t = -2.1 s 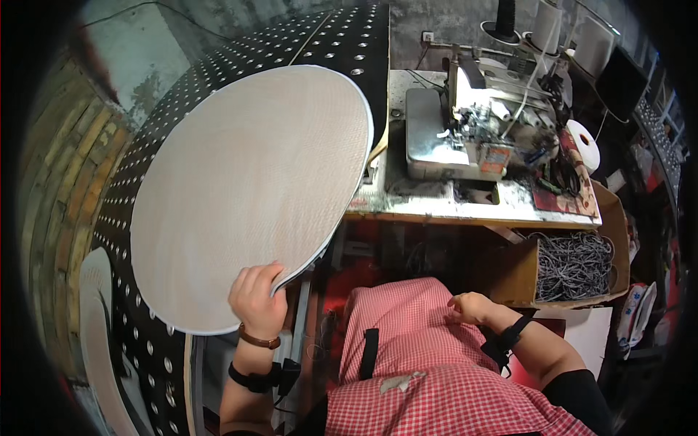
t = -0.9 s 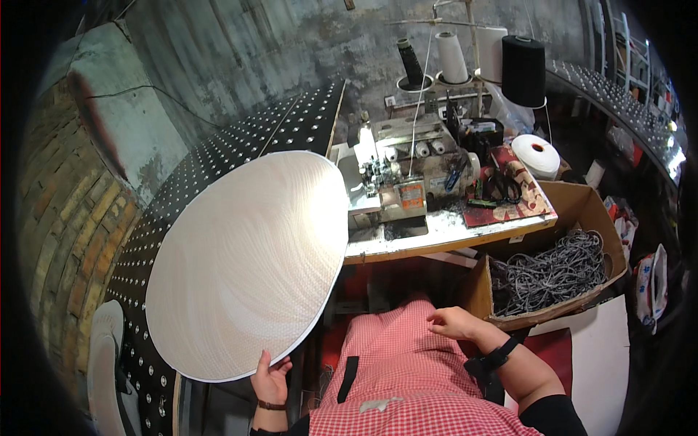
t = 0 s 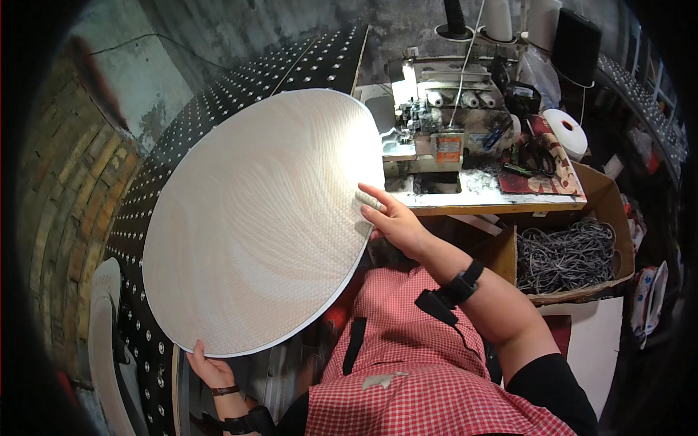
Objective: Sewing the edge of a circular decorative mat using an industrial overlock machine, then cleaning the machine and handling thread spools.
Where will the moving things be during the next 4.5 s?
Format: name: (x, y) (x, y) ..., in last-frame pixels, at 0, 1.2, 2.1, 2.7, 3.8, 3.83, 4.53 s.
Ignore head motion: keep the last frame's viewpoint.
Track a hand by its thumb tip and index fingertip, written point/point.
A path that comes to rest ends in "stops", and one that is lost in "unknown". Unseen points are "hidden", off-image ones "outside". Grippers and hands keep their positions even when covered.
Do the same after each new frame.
round beige mat with wavy marble pattern: (264, 220) (294, 199) (293, 193) stops
left hand: (198, 341)/(190, 332) (202, 315)/(195, 308) (220, 313)/(220, 304) (254, 311)/(255, 297) (246, 322)/(247, 305) stops
right hand: (361, 214)/(357, 192) (391, 203)/(404, 175) (376, 235)/(391, 203) (377, 229)/(387, 201) (366, 246)/(372, 224) (369, 239)/(374, 218) (376, 235)/(382, 212)

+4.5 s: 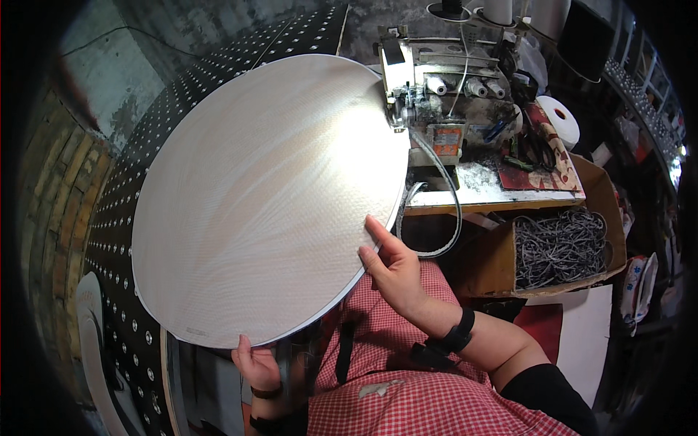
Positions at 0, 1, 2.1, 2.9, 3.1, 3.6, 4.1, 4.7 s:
left hand: (233, 340)/(234, 322) (214, 332)/(217, 315) (220, 336)/(224, 324) (225, 335)/(230, 320) (219, 332)/(222, 318) (240, 337)/(244, 321) (232, 342)/(237, 323) (239, 341)/(244, 323)
right hand: (367, 244)/(373, 216) (369, 231)/(376, 205) (374, 224)/(382, 197) (367, 244)/(375, 214) (370, 229)/(378, 201) (360, 241)/(370, 210) (371, 233)/(381, 200) (361, 254)/(377, 217)

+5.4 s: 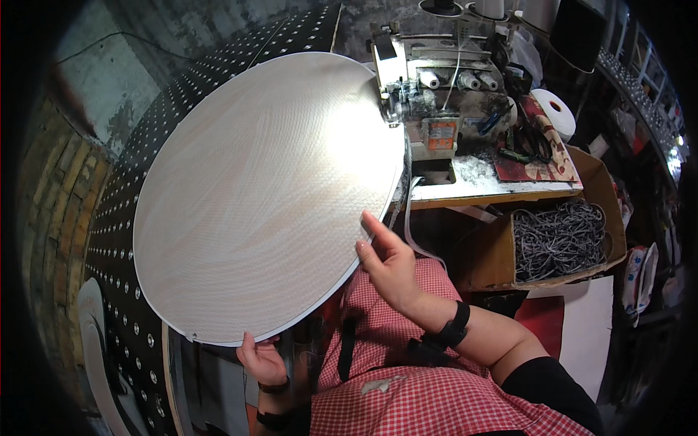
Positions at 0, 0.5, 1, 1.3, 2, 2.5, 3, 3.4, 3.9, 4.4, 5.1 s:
round beige mat with wavy marble pattern: (266, 196) (265, 196) (265, 192) (264, 192) (264, 188) (266, 188) (267, 183) (269, 177) (271, 173) (257, 156) (254, 163)
green and black thread snips: (514, 156) (514, 156) (514, 156) (514, 156) (514, 156) (514, 156) (514, 156) (514, 156) (514, 156) (514, 156) (504, 137)
left hand: (237, 337)/(240, 320) (229, 333)/(232, 319) (235, 333)/(241, 321) (238, 326)/(245, 317) (258, 315)/(267, 311) (268, 314)/(273, 304) (272, 306)/(276, 296) (304, 286)/(305, 275) (315, 267)/(325, 259) (275, 241)/(281, 230) (295, 326)/(308, 288)
right hand: (361, 241)/(369, 210) (370, 226)/(380, 197) (365, 234)/(377, 202) (366, 232)/(378, 200) (360, 242)/(368, 211) (371, 216)/(377, 190) (362, 228)/(370, 198) (372, 205)/(379, 177) (377, 176)/(389, 149) (346, 163)/(354, 137) (496, 156)/(494, 145)

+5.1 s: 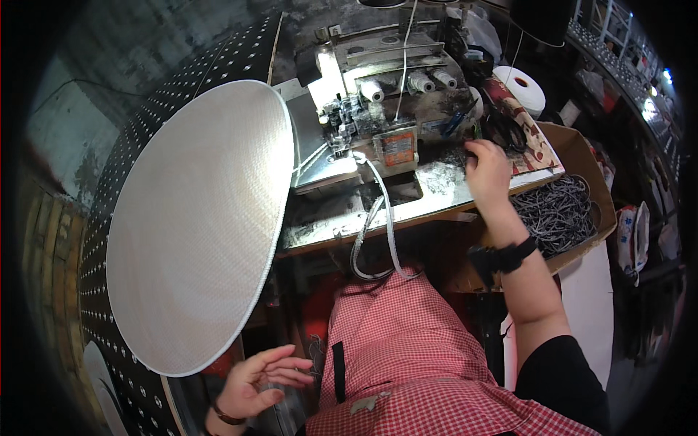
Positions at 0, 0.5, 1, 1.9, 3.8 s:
round beige mat with wavy marble pattern: (203, 223) (194, 210) (220, 206) (227, 198) (428, 181)
green and black thread snips: (477, 135) (445, 158) (325, 183) (315, 180) hidden
left hand: (279, 383)/(286, 342) (274, 149)/(305, 139) (287, 161)/(289, 135) (282, 159)/(279, 136) (100, 397)/(92, 364)
right hand: (470, 158)/(466, 146) (446, 169)/(448, 155) (323, 164)/(312, 194) (315, 162)/(308, 191) unknown

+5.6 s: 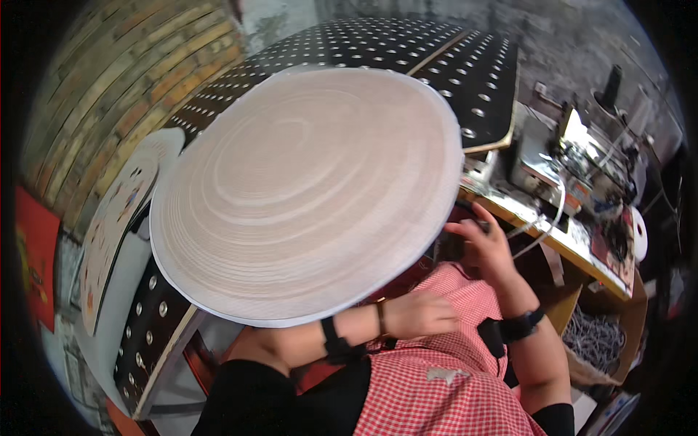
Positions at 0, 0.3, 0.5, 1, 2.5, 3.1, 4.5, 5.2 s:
round beige mat with concentric rings: (303, 191) (326, 182) (337, 188) (427, 170) (458, 159) stops
green and black thread snips: (482, 227) (456, 210) (467, 204) (547, 212) (530, 243) (542, 234) (535, 242) (535, 241)
left hand: (439, 330)/(454, 327) (230, 290)/(236, 281) (170, 287)/(175, 278) (256, 222)/(240, 212) (348, 241)/(340, 224) (338, 247)/(335, 232) (342, 246)/(346, 233) (352, 245)/(355, 230)
right hand: (467, 223)/(473, 205) (438, 205)/(457, 171) (446, 201)/(458, 172) (531, 203)/(537, 190) (514, 232)/(533, 214) (530, 221)/(543, 207) (520, 229)/(527, 215) (520, 228)/(531, 213)

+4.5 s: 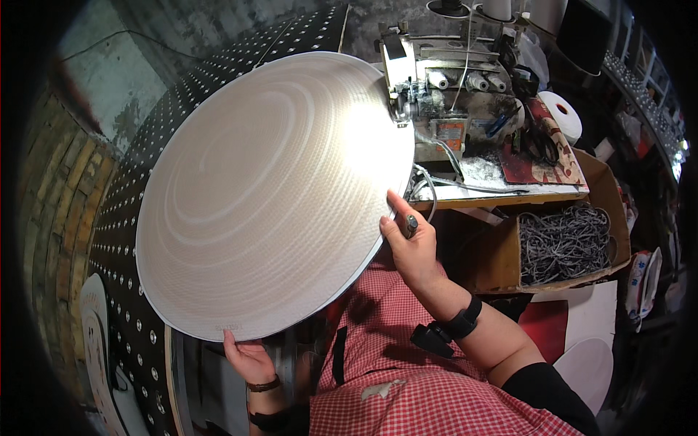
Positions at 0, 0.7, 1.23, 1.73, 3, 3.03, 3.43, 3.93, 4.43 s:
green and black thread snips: (410, 226) (411, 222) (395, 239) (395, 243) (409, 228) (407, 231) (403, 231) (390, 249) (407, 229)
left hand: (227, 334)/(228, 317) (233, 330)/(233, 311) (237, 332)/(230, 314) (237, 332)/(237, 314) (233, 328)/(232, 310) (233, 329)/(232, 311) (235, 329)/(231, 309) (248, 333)/(240, 312) (243, 336)/(240, 315)
right hand: (381, 224)/(386, 199) (382, 222)/(391, 194) (373, 235)/(384, 203) (372, 239)/(383, 206) (378, 230)/(390, 201) (377, 230)/(390, 200) (373, 231)/(390, 196) (372, 236)/(383, 203) (383, 225)/(393, 196)

